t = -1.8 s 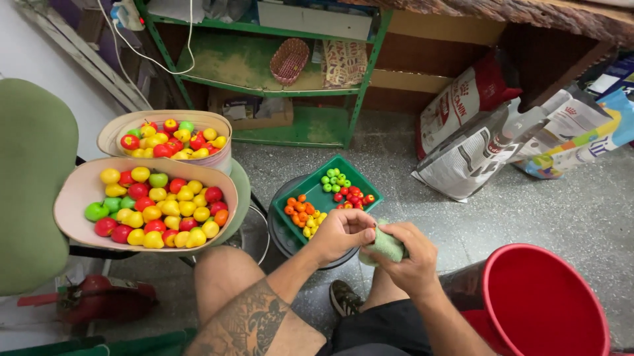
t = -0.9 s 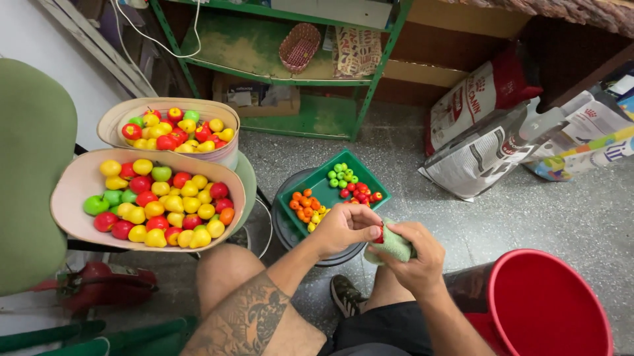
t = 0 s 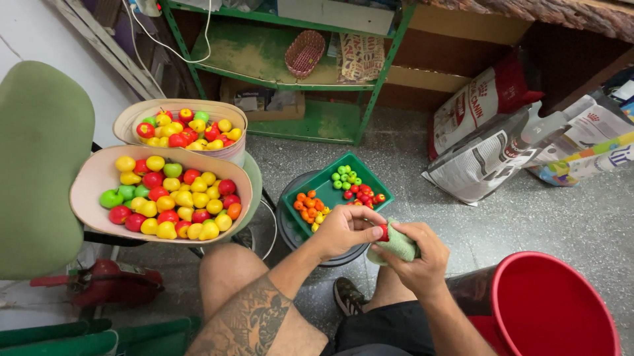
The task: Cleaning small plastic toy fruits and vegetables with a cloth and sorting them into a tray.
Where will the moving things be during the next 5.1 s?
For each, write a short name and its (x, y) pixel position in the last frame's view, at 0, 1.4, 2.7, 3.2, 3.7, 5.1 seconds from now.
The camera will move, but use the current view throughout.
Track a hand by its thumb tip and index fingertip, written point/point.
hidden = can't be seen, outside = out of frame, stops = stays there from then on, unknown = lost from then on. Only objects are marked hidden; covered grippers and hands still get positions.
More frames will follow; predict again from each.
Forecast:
left hand: (383, 233)/(386, 223) (389, 232)/(395, 224) (390, 233)/(397, 224) (391, 240)/(395, 228) (390, 236)/(394, 225) (391, 243)/(394, 225)
right hand: (372, 249)/(393, 226) (382, 249)/(405, 227) (384, 250)/(407, 228) (384, 251)/(403, 230) (383, 251)/(404, 230) (380, 246)/(398, 229)

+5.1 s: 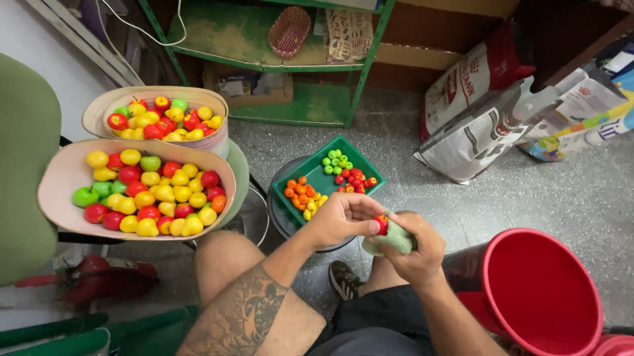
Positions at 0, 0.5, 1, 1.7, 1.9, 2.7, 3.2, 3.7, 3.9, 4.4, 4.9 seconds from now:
small red toy apple: (380, 225) (379, 224) (380, 226) (389, 226) (373, 205) (332, 169) (348, 174) (352, 170) (352, 169) (351, 173) (351, 177)
light green cloth: (393, 238) (392, 238) (394, 241) (402, 239) (389, 216) (346, 175) (361, 182) (364, 179) (364, 180) (364, 181) (365, 185)
left hand: (380, 229)/(383, 209) (380, 225)/(382, 209) (380, 223)/(384, 210) (388, 224)/(392, 211) (377, 212)/(374, 194) (330, 168)/(330, 162) (349, 176)/(345, 165) (349, 167)/(349, 158) (353, 169)/(350, 158) (346, 170)/(347, 161) (352, 178)/(350, 168)
right hand: (369, 233)/(387, 215) (371, 231)/(387, 214) (372, 235)/(389, 218) (376, 236)/(398, 216) (365, 218)/(383, 196) (324, 181)/(339, 157) (339, 185)/(354, 163) (343, 181)/(359, 158) (343, 181)/(357, 158) (343, 183)/(358, 160) (344, 188)/(358, 167)

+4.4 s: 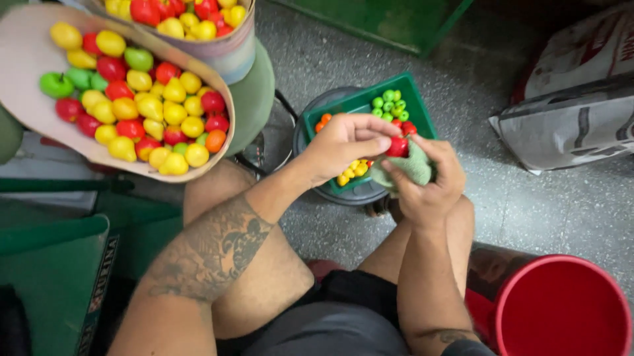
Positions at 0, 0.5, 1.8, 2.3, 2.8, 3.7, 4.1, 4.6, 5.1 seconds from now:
small red toy apple: (396, 147) (395, 152) (398, 155) (400, 157) (392, 158) (391, 167) (367, 165) (362, 163) (370, 166)
light green cloth: (409, 166) (408, 172) (412, 173) (416, 173) (401, 178) (404, 182) (386, 178) (373, 169) (377, 171)
left hand: (392, 142)/(399, 128) (396, 154)/(398, 137) (393, 164)/(398, 136) (397, 173)/(407, 141) (393, 154)/(391, 154) (392, 185)/(398, 150) (366, 179)/(370, 157) (364, 173)/(364, 152) (373, 174)/(371, 153)
right hand: (380, 159)/(414, 135) (379, 165)/(410, 144) (411, 161)/(415, 151) (419, 159)/(418, 151) (377, 170)/(405, 150) (402, 176)/(400, 158) (385, 171)/(378, 160) (374, 166)/(363, 162) (378, 170)/(367, 164)

